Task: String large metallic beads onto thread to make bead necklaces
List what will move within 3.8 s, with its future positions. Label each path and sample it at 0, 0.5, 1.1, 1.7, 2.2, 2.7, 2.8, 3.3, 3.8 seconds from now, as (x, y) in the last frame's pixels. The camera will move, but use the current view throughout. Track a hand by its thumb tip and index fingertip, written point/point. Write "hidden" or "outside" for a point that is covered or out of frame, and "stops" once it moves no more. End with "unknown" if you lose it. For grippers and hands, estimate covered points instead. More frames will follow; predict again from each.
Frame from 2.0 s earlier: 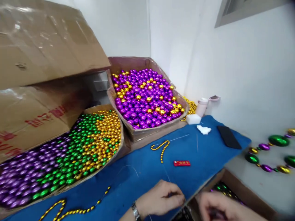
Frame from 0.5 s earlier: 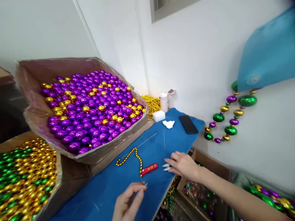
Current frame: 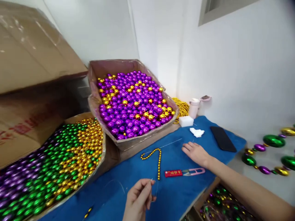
short metal needle: (191, 144) (192, 142) (160, 188) (159, 189) (159, 189) (158, 190) (158, 190) (156, 189) (145, 169)
short gold bead strand with thread: (159, 152) (159, 151) (159, 151) (159, 151) (159, 152) (159, 152) (159, 152) (158, 153) (152, 155)
left hand: (152, 181)/(154, 184) (153, 183)/(155, 184) (155, 188)/(157, 188) (156, 189)/(157, 189) (156, 189)/(158, 189) (156, 189)/(158, 189) (156, 189)/(158, 188) (153, 180)/(154, 186) (141, 164)/(142, 170)
right hand: (185, 154)/(183, 151) (187, 156)/(185, 153) (165, 194)/(159, 195) (164, 195)/(159, 198) (164, 195)/(159, 198) (163, 195)/(158, 198) (163, 195)/(158, 199) (159, 193)/(155, 193) (157, 164)/(153, 167)

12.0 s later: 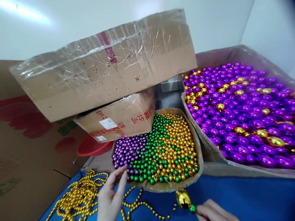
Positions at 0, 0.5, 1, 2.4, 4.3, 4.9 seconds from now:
long beading needle: hidden (175, 187) hidden outside hidden hidden
small green bead: hidden (193, 207) hidden (217, 220) hidden outside
large gold bead: hidden (183, 197) hidden (205, 214) hidden hidden
small purple bead: hidden hidden (154, 175) (192, 204) hidden hidden
left hand: (128, 175)/(127, 169) (140, 171)/(139, 170) (153, 173)/(153, 169) (194, 201)/(195, 196) unknown

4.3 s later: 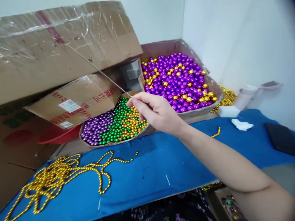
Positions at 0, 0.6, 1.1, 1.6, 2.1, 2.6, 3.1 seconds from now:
long beading needle: (99, 70) (106, 123) (132, 178) (143, 169) (143, 171) (146, 194) hidden
large green bead: hidden hidden (87, 182) (114, 176) (112, 179) (124, 192) (122, 173)
right hand: (135, 100)/(128, 105) (135, 135)/(129, 134) (153, 189)/(143, 190) (163, 181)/(155, 179) (166, 180)/(157, 177) (164, 196)/(157, 194) (176, 184)/(166, 181)

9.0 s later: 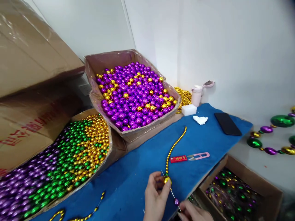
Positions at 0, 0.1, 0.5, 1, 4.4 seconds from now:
short metal needle: (171, 191) (161, 174) (152, 163) (159, 154) outside
short gold bead strand with thread: (174, 146) (174, 146) (174, 144) (175, 141) (166, 156)
small green bead: hidden hidden hidden (163, 174) (161, 184)
large gold bead: (167, 182) (162, 175) (153, 171) (153, 173) (139, 202)
small purple bead: (177, 201) (168, 189) (153, 183) hidden hidden
left hand: (168, 179)/(162, 173) (162, 173)/(160, 171) (151, 169)/(151, 166) (154, 169)/(154, 168) (125, 206)/(128, 190)

